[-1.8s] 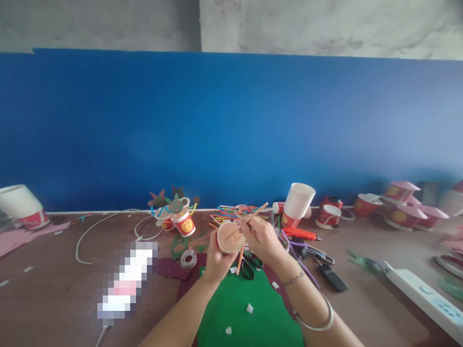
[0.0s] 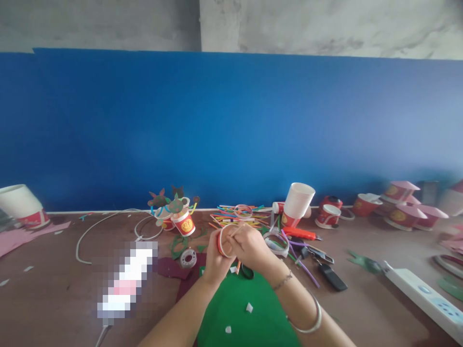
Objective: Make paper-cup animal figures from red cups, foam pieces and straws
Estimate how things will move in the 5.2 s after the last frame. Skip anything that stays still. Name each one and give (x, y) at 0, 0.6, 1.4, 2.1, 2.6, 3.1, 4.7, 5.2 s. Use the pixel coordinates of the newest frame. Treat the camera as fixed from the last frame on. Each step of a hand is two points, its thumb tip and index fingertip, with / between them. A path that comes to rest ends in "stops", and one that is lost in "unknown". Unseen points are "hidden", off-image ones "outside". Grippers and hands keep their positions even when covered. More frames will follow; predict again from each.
red paper cup: (226, 241) (229, 240) (229, 239) (229, 240) (232, 243) (217, 235) stops
wooden stick: (231, 234) (239, 236) (244, 228) (243, 226) (265, 230) hidden (229, 291) (229, 291)
orange straw: (239, 266) (239, 266) (239, 266) (239, 266) (239, 266) (239, 266) (248, 250) (253, 261)
red straw: hidden hidden hidden hidden hidden hidden (244, 230) (253, 255)
left hand: (237, 246)/(226, 230) (239, 247)/(226, 229) (236, 244)/(224, 230) (236, 247)/(227, 230) (239, 249)/(229, 231) (225, 236)/(202, 223) (242, 257)/(250, 248) (247, 263)/(253, 249)
right hand: (232, 235)/(234, 245) (242, 234)/(240, 244) (245, 225)/(242, 234) (240, 224)/(239, 236) (261, 226)/(256, 237) (249, 236)/(241, 233) (254, 231)/(247, 233) (262, 250)/(260, 255)

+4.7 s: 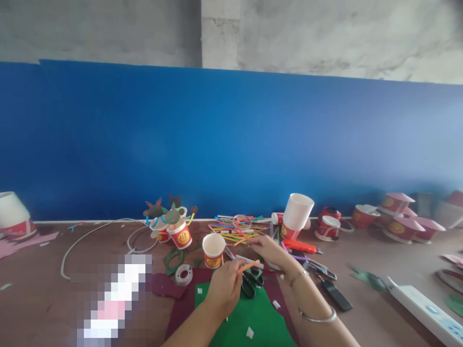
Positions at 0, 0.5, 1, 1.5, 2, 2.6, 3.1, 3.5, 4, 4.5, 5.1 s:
orange straw: (247, 266) (253, 279) (252, 278) (251, 275) (249, 272) (248, 270) (241, 264) (236, 260) (227, 252) (233, 251) (237, 254)
red straw: (242, 242) (252, 270) (259, 266) (256, 264) (254, 261) (254, 258) (248, 253) (244, 249) (234, 241) (241, 245) (242, 246)
white straw: hidden hidden hidden hidden hidden hidden hidden hidden (268, 224) (247, 259) (245, 240)
left hand: (240, 272)/(249, 262) (246, 280)/(252, 264) (248, 279)/(249, 274) (246, 277)/(247, 274) (245, 274)/(247, 276) (244, 272)/(246, 272) unknown
right hand: (253, 243)/(246, 246) (262, 266)/(260, 271) (260, 243)/(252, 233) (257, 243)/(250, 237) (253, 241)/(248, 232) (248, 227)/(243, 226) (254, 229)/(250, 227) (250, 227)/(249, 230) (263, 226)/(262, 237) (248, 253)/(252, 270) (239, 254)/(241, 261)

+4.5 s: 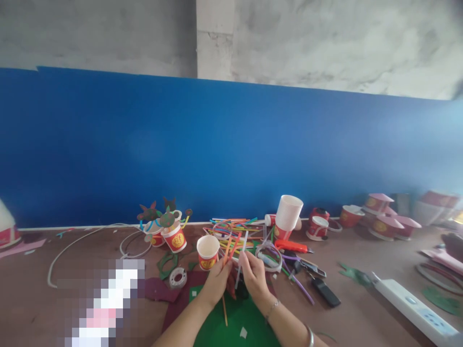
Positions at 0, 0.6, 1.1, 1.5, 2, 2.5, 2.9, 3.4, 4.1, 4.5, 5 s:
orange straw: (227, 252) (231, 255) (229, 271) (222, 274) (229, 269) (232, 269) (230, 263) (219, 282) (217, 287) (218, 284) (221, 286)
red straw: (235, 247) (236, 248) (232, 273) (225, 273) (231, 269) (235, 269) (222, 296) (223, 291) (243, 259) (229, 278) (224, 288)
white straw: (241, 260) (239, 242) (237, 263) hidden hidden hidden hidden hidden (223, 274) (224, 274) hidden
left hand: (235, 258)/(239, 265) (238, 262)/(243, 265) (237, 269)/(231, 287) (231, 265)/(221, 283) (237, 273)/(237, 288) (237, 274)/(237, 288) (235, 265)/(235, 277) (232, 262)/(241, 270) (229, 261)/(241, 269) (231, 263)/(242, 268) (233, 265)/(243, 270)
right hand: (242, 254)/(246, 271) (233, 255)/(235, 263) unknown

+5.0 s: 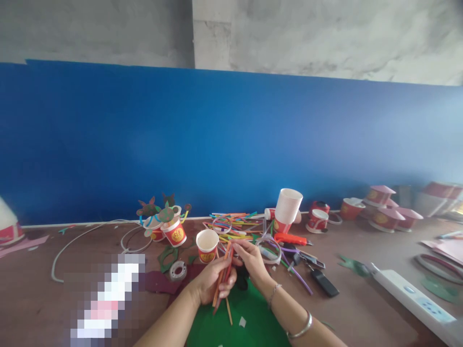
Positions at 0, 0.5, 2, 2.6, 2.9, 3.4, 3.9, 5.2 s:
right hand: (233, 244)/(230, 243) (234, 243)/(233, 255) (241, 256)/(227, 243) (251, 247)/(244, 230) (257, 247)/(247, 240) (259, 249)/(250, 234) (259, 246)/(251, 235) (252, 238)/(246, 233)

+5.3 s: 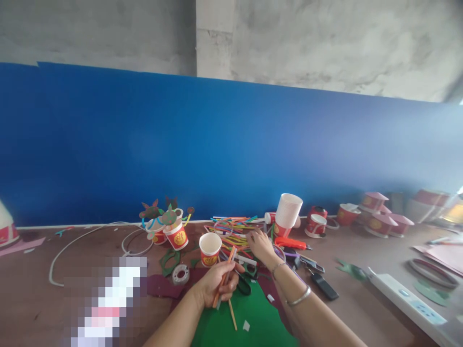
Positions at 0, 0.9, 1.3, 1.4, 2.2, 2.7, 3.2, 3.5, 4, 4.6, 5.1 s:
white straw: (226, 281) (225, 282) (225, 278) (225, 279) (227, 269) (227, 270) (227, 277) (227, 277) (226, 278) (227, 295) (226, 295)
pink straw: hidden (250, 208) (245, 252) (246, 258) (264, 257) (264, 255) (237, 279) (235, 277) (237, 279) (227, 282) (227, 281)
left hand: (237, 262)/(244, 270) (236, 261)/(243, 270) (234, 258)/(241, 267) (233, 257)/(241, 267) (231, 255)/(241, 253) (232, 257)/(241, 259) (231, 256)/(239, 263) (231, 256)/(236, 266) (232, 256)/(236, 267) (234, 260)/(237, 271) (235, 261)/(240, 270)
right hand: (250, 236)/(248, 236) (251, 216)/(245, 210) (247, 241)/(243, 230) (248, 245)/(242, 234) (250, 235)/(247, 237) (253, 231)/(246, 235) (230, 247)/(227, 260) (233, 243)/(231, 254) (235, 242)/(228, 250) (232, 247)/(230, 260) (232, 247)/(229, 258)

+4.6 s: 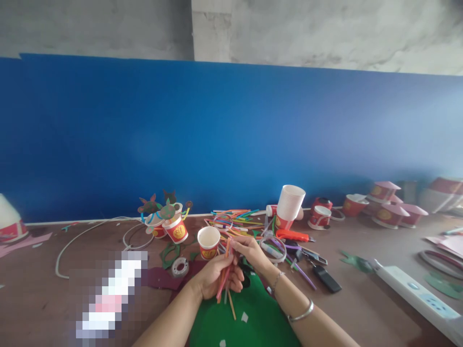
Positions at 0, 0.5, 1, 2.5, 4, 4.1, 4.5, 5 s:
orange straw: (223, 272) (223, 275) (222, 277) (237, 273) (225, 244) (226, 245) (231, 251) (225, 253)
white straw: (226, 287) (225, 287) (226, 287) (244, 273) (228, 241) (229, 243) (234, 249) (228, 251)
pink straw: (226, 275) (226, 274) (230, 274) (264, 263) (261, 258) (260, 260) (244, 244) (236, 267)
left hand: (233, 253)/(236, 264) (234, 254)/(239, 263) (234, 254)/(238, 264) (235, 249)/(240, 262) (234, 242)/(234, 249) unknown
right hand: (231, 241)/(229, 253) (231, 241)/(228, 251) (233, 238)/(228, 250) (240, 234)/(239, 244) (241, 229)/(238, 236) (241, 228)/(235, 233) (238, 230)/(239, 244) (240, 232)/(238, 244)

